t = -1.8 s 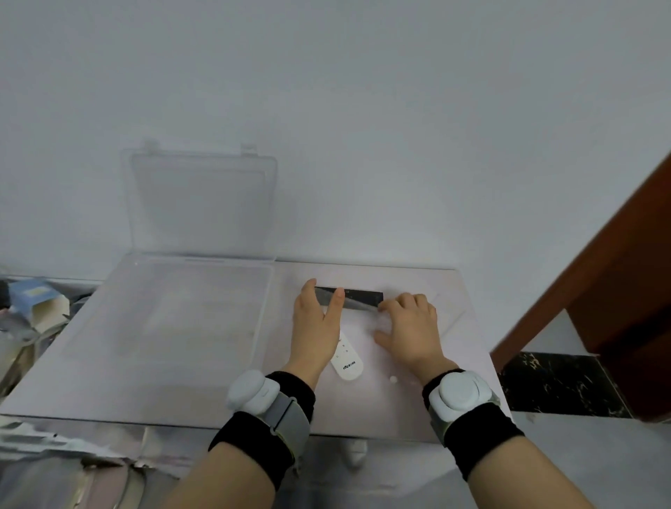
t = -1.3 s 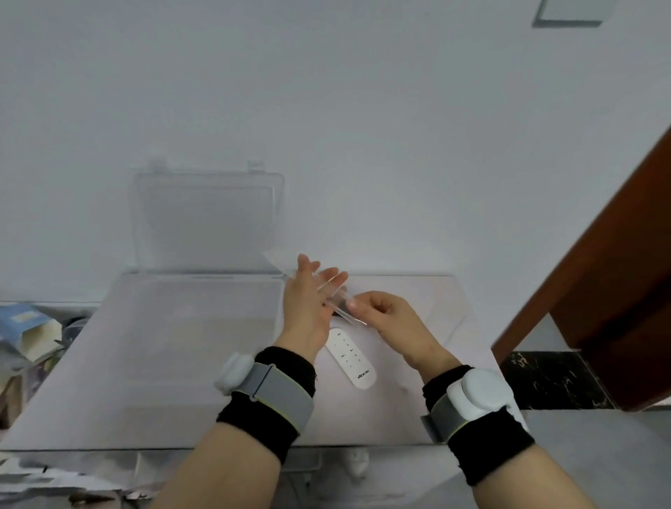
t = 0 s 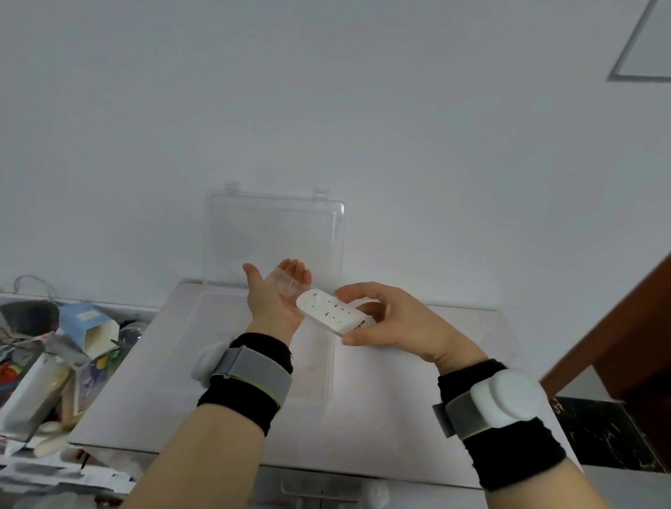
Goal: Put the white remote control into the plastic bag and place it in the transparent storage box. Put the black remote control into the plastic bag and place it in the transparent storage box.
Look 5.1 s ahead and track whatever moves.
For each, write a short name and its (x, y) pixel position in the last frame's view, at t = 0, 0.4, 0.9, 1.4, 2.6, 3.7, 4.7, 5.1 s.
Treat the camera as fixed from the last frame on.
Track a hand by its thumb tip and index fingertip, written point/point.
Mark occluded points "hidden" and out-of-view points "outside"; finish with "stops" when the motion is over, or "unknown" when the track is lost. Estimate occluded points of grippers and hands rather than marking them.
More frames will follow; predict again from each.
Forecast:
white remote control: (334, 313) (316, 289) (299, 256) (273, 255) (292, 245) (236, 323) (249, 346) (249, 346)
clear plastic bag: (294, 289) (289, 267) (303, 261) (281, 260) (297, 251) (241, 323) (256, 346) (256, 346)
left hand: (250, 260)/(294, 261) (260, 248)/(304, 245) (281, 243)/(320, 245) (309, 261)/(294, 251) (328, 271)/(307, 252) (240, 324)/(241, 323) unknown
right hand: (341, 339)/(335, 299) (340, 319)/(337, 292) (316, 279)/(345, 299) (343, 310)/(336, 280) (338, 294)/(348, 278) (288, 321)/(299, 308) (294, 311)/(303, 312) (387, 315)/(380, 311)

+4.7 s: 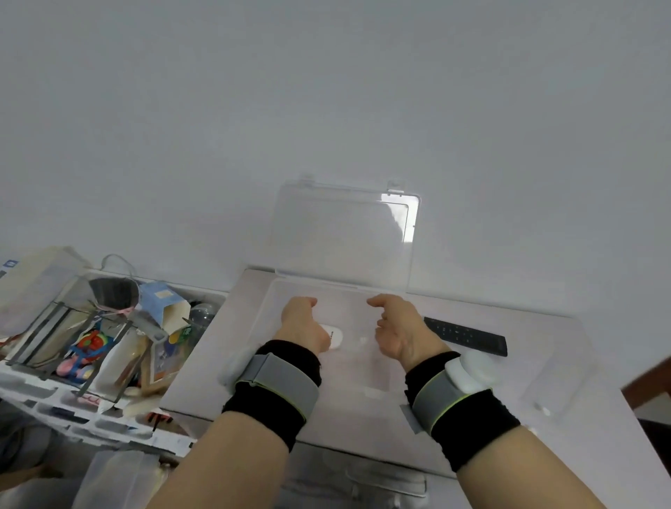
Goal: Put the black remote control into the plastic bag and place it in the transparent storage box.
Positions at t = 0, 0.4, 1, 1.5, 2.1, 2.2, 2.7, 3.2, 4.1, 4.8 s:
black remote control: (465, 337) (465, 337) (465, 337) (465, 337) (465, 337) (465, 337) (457, 336) (438, 307) (380, 294) (367, 277)
clear plastic bag: (559, 384) (559, 384) (575, 402) (561, 354) (514, 323) (508, 318) (459, 301) (373, 286) (388, 290) (404, 284)
right hand: (364, 304)/(370, 305) (463, 314)/(456, 309) (535, 377)/(585, 381) (539, 317)/(519, 328) (501, 292)/(506, 310) (511, 299)/(513, 307) (462, 350)/(471, 338) (451, 324)/(444, 311) (413, 320)/(413, 301) (403, 308)/(413, 324)

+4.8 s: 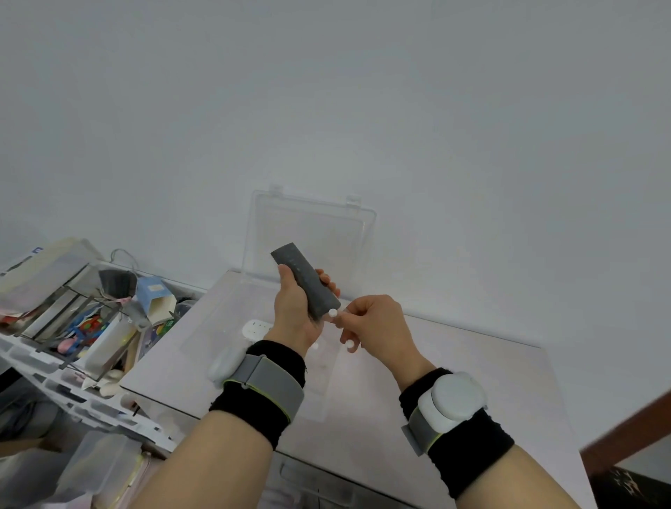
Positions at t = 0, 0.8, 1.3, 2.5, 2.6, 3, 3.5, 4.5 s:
black remote control: (305, 281) (304, 268) (317, 271) (312, 277) (312, 282) (316, 298) (316, 299) (309, 298)
clear plastic bag: (308, 285) (308, 272) (319, 274) (315, 282) (314, 287) (318, 303) stops
left hand: (289, 262)/(323, 271) (340, 303)/(314, 271) (339, 295)/(324, 276) (331, 311)/(319, 283) (330, 316)/(318, 289) (331, 325)/(324, 306) (333, 330)/(323, 308) (324, 317)/(318, 306)
right hand: (330, 313)/(341, 329) (350, 319)/(347, 312) (350, 327)/(343, 316) (338, 325)/(346, 314) (336, 329)/(344, 319) (340, 340)/(346, 334) (341, 344)/(349, 339) (340, 340)/(342, 323)

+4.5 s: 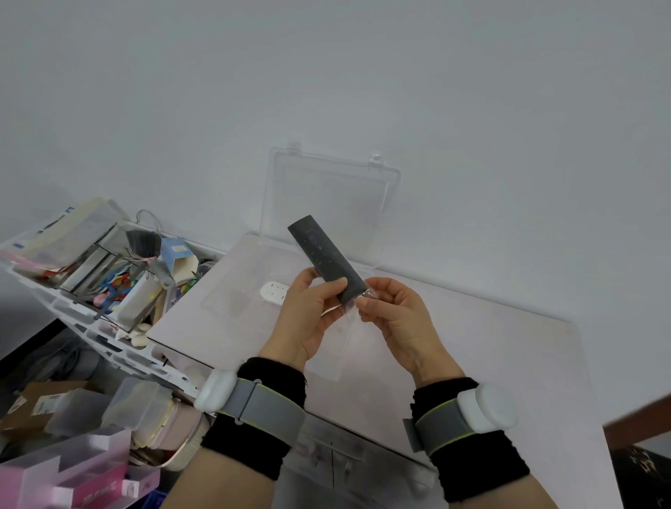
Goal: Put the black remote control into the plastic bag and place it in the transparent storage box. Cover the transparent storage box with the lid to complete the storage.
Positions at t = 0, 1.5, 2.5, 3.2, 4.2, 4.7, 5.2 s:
black remote control: (327, 259) (252, 317) (261, 326) stops
clear plastic bag: (330, 263) (252, 317) (261, 326) stops
transparent storage box lid: (329, 205) (329, 205) (329, 205) (320, 213) (321, 289) (337, 286) (337, 284)
left hand: (342, 279)/(336, 269) (266, 308)/(274, 309) (276, 217)/(260, 206) (223, 181)/(257, 192) (271, 314)/(284, 267) (273, 313)/(301, 263) (281, 314)/(299, 263)
right hand: (357, 303)/(360, 286) (319, 334)/(322, 326) (348, 228)/(393, 229) (382, 215)/(372, 224) (324, 333)/(368, 296) (345, 349)/(382, 291) (348, 342)/(373, 296)

